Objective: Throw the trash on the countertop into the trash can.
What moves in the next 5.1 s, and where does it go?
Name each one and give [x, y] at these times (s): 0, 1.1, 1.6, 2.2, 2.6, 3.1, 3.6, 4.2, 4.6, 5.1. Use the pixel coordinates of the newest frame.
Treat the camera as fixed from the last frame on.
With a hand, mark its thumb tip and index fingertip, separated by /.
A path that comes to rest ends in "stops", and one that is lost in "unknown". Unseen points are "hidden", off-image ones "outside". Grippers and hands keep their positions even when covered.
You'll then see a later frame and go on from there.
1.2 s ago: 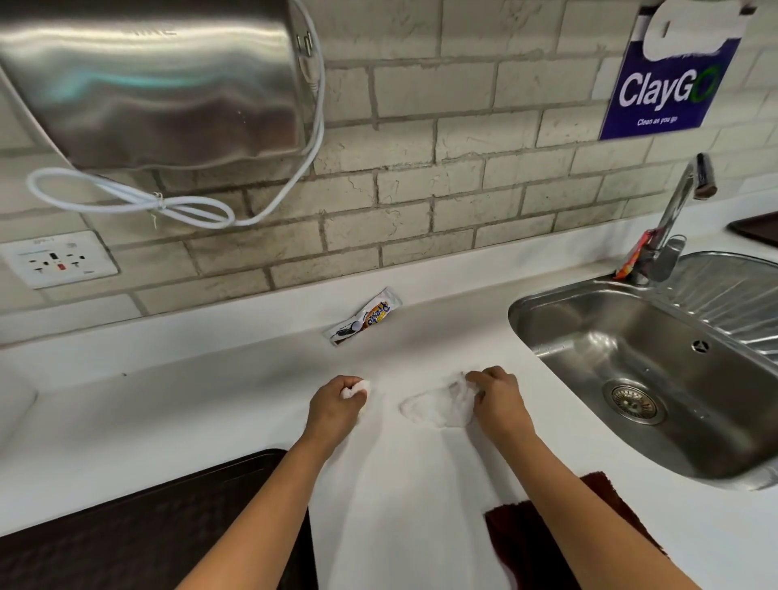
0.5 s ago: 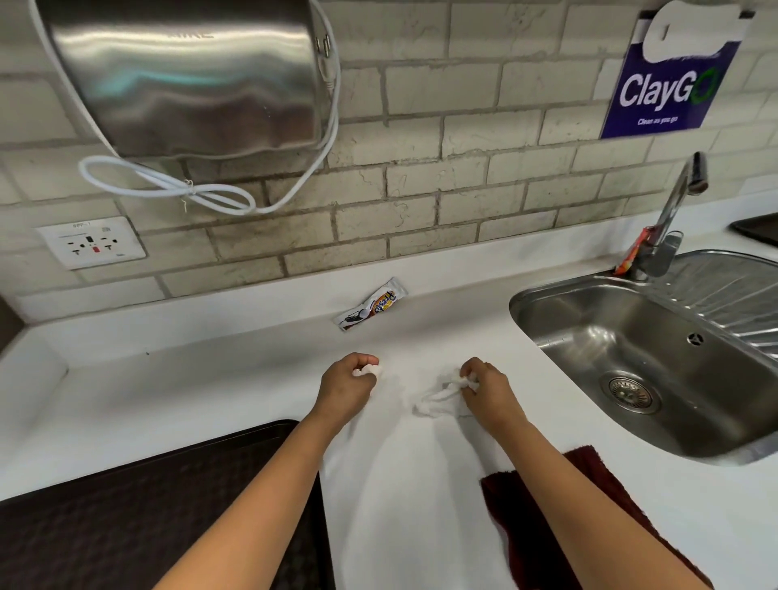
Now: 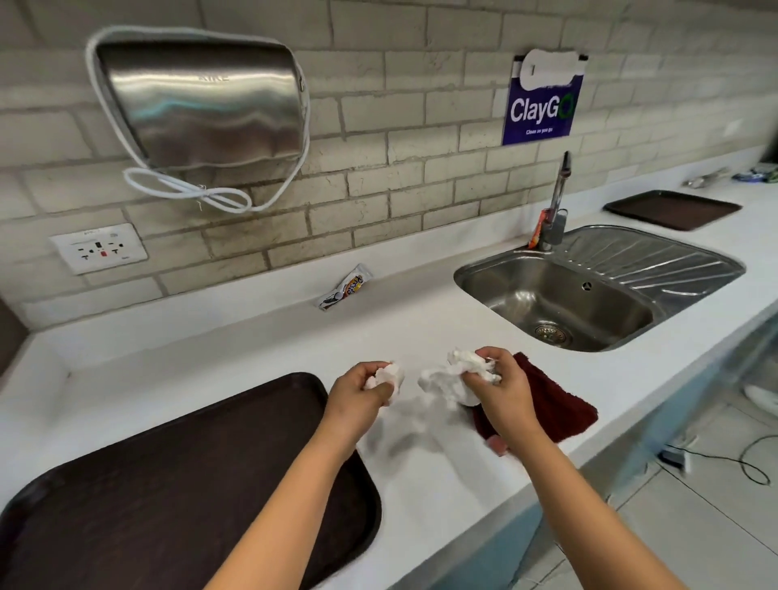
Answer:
small crumpled white tissue: [388, 378] outside outside hidden hidden hidden hidden hidden hidden hidden
large crumpled white tissue: [456, 378] outside outside outside outside outside stops
left hand: [389, 391]/[395, 371] outside outside outside outside outside outside [468, 518]/[472, 490] [344, 395]/[350, 379] [335, 332]/[337, 321]
right hand: [466, 379]/[473, 362] outside outside outside outside outside outside [517, 518]/[497, 495] [412, 397]/[403, 385] [399, 342]/[401, 330]

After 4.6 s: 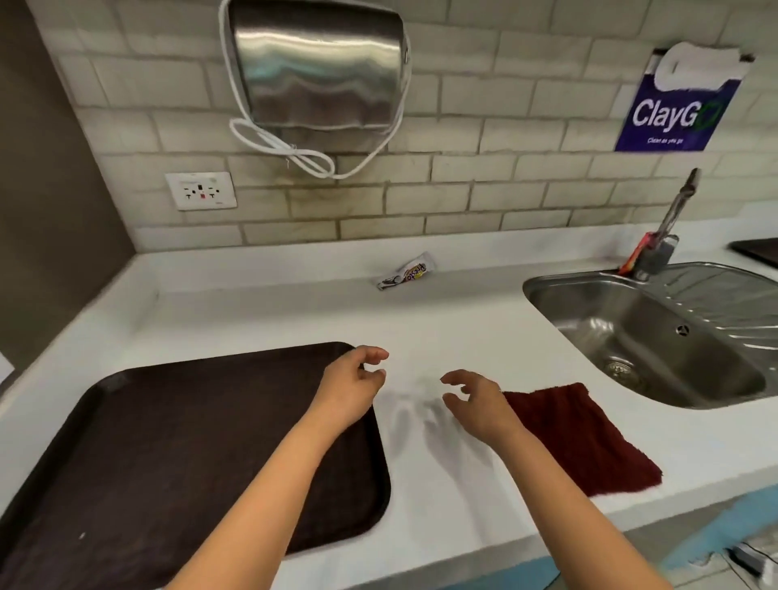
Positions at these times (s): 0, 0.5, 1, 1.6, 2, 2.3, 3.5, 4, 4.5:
white Presto snack wrapper: [406, 273] [406, 273] [411, 269] [408, 274] [414, 306] [474, 364] outside outside outside
left hand: [379, 366]/[389, 353] [386, 308]/[390, 299] [388, 277]/[386, 278] [387, 282]/[385, 288] [399, 321]/[405, 320] [464, 375]/[480, 369] outside outside outside
right hand: [447, 389]/[441, 374] [447, 334]/[452, 322] [448, 329]/[452, 328] [450, 329]/[454, 326] [460, 347]/[456, 336] [535, 392]/[529, 375] outside outside outside

